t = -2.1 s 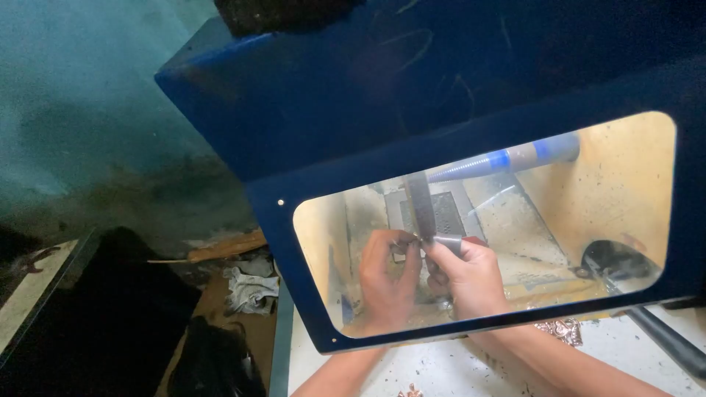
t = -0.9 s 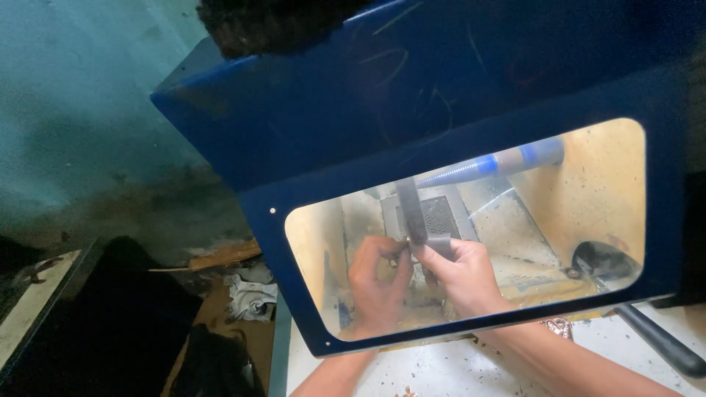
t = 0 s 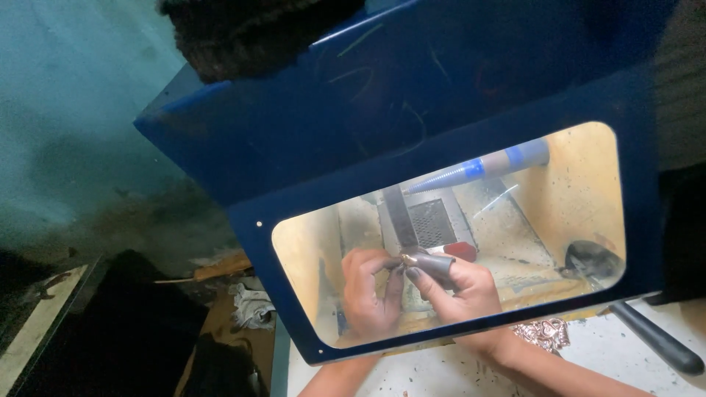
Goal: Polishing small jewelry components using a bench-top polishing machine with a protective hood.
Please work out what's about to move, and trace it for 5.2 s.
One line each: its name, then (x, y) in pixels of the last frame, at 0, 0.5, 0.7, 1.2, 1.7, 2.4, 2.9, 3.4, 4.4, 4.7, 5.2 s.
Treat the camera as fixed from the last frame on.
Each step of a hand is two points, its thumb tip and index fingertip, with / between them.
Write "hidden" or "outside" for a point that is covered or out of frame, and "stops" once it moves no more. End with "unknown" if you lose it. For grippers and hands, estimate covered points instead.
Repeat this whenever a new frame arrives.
small rose-gold jewelry piece: (407, 260) (412, 251) (410, 257) (384, 256) hidden hidden hidden hidden hidden hidden hidden
left hand: (400, 267)/(395, 261) (403, 250)/(403, 247) (398, 251)/(399, 249) (402, 253)/(398, 248) (478, 325)/(482, 326) (378, 241)/(390, 236) (373, 237)/(388, 234) (379, 240)/(392, 235) (391, 246)/(395, 239) stops
right hand: (412, 275)/(406, 257) (418, 250)/(412, 263) (414, 254)/(408, 261) (441, 235)/(443, 247) (448, 231)/(449, 242) (422, 280)/(419, 273) (398, 368)/(374, 363) (401, 332)/(384, 304) (419, 335)/(405, 307) (432, 329)/(420, 318) (404, 298)/(406, 270)

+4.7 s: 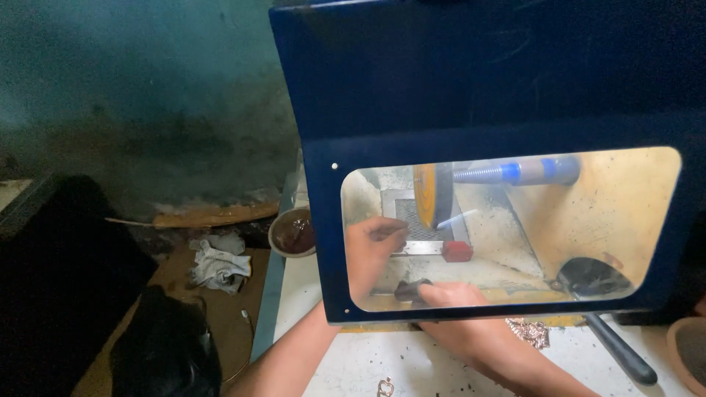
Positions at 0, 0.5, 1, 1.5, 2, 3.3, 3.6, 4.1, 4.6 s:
right hand: (425, 315)/(413, 304) (414, 279)/(416, 254) (423, 254)/(433, 234) (430, 243)/(432, 232) (429, 237)/(427, 233) (432, 239)/(428, 235) (434, 240)/(432, 234) (437, 240)/(442, 234) (432, 238)/(434, 238)

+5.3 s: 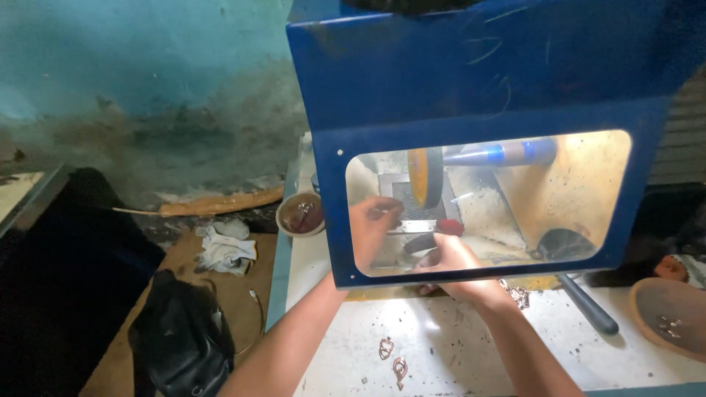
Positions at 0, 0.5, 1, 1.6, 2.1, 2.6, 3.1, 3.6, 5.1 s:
small rose-gold jewelry piece: (417, 219) (415, 221) (414, 216) (422, 217) (422, 214) (420, 212) (417, 209) (413, 205) (422, 211)
left hand: (402, 204)/(402, 196) (405, 210)/(407, 199) (414, 219)/(412, 206) (418, 221)/(419, 212) (421, 214)/(403, 195) (417, 211)/(399, 194) (415, 207)/(397, 191) (413, 206)/(394, 192) (421, 211)/(402, 200)
right hand: (405, 275)/(408, 256) (407, 228)/(413, 218) (410, 223)/(415, 229) (426, 225)/(441, 189) (425, 219)/(450, 189) (423, 213)/(449, 186) (415, 207)/(445, 184) (411, 203)/(440, 186) (424, 209)/(453, 182)

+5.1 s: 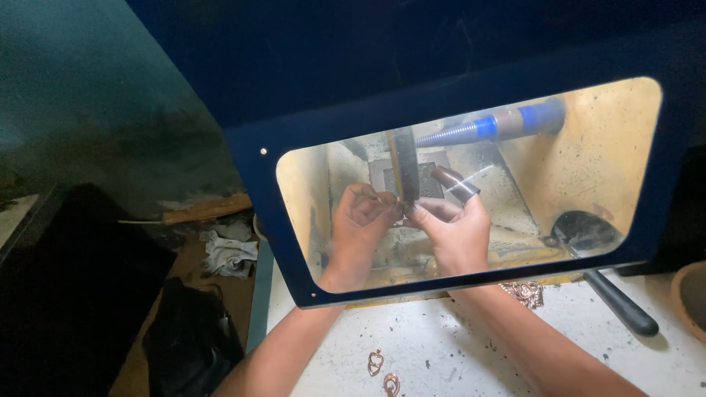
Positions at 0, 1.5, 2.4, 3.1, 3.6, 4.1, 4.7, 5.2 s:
right hand: (402, 205)/(438, 168) (401, 210)/(427, 182) (397, 209)/(428, 174) (399, 206)/(430, 172) (397, 201)/(431, 169) (398, 206)/(432, 171) (405, 210)/(428, 183) (408, 209)/(439, 172)

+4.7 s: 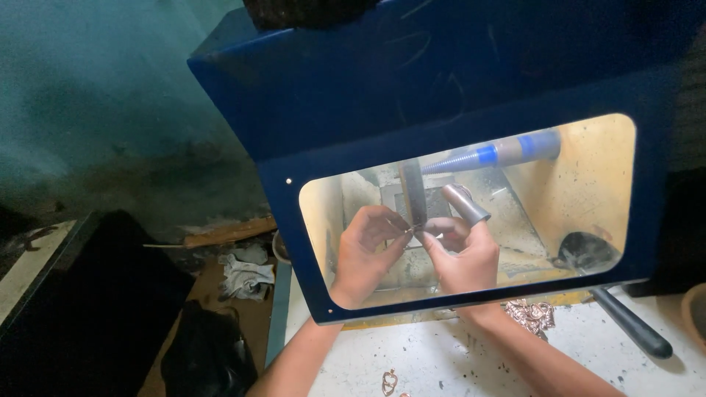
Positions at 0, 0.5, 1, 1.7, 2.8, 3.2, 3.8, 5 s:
left hand: (411, 238)/(400, 217) (411, 228)/(398, 208) (412, 225)/(398, 205) (408, 227)/(395, 208) (410, 225)/(392, 209) (406, 225)/(389, 208) (411, 230)/(390, 203) (404, 234)/(382, 205)
right hand: (414, 231)/(436, 205) (417, 229)/(446, 195) (416, 227)/(449, 192) (413, 226)/(444, 195) (418, 229)/(441, 195) (413, 225)/(434, 203) stops

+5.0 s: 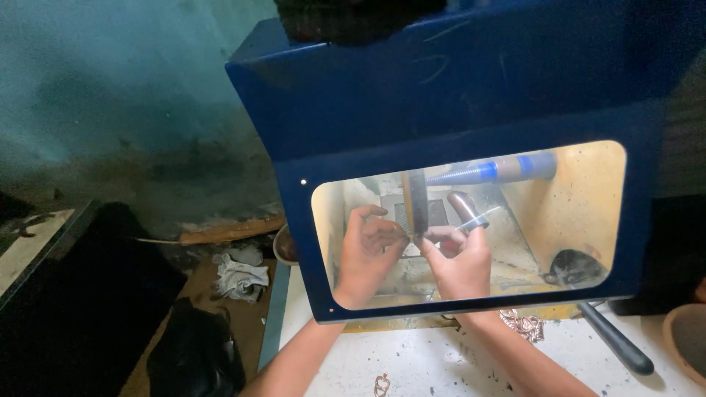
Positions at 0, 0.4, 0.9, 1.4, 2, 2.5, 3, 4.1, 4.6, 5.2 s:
left hand: (406, 241)/(386, 212) (409, 236)/(388, 212) (403, 238)/(397, 222) (402, 232)/(401, 221) (401, 233)/(400, 222) (404, 225)/(400, 217) (400, 225)/(397, 218) (402, 228)/(403, 225) (400, 228)/(394, 216) (397, 224)/(388, 215)
right hand: (410, 232)/(437, 218) (417, 236)/(443, 204) (401, 248)/(419, 227) (406, 246)/(411, 255) (404, 246)/(405, 260) (406, 237)/(402, 241) (399, 232)/(395, 243) (412, 238)/(405, 251) (415, 233)/(406, 240) (410, 230)/(404, 238)

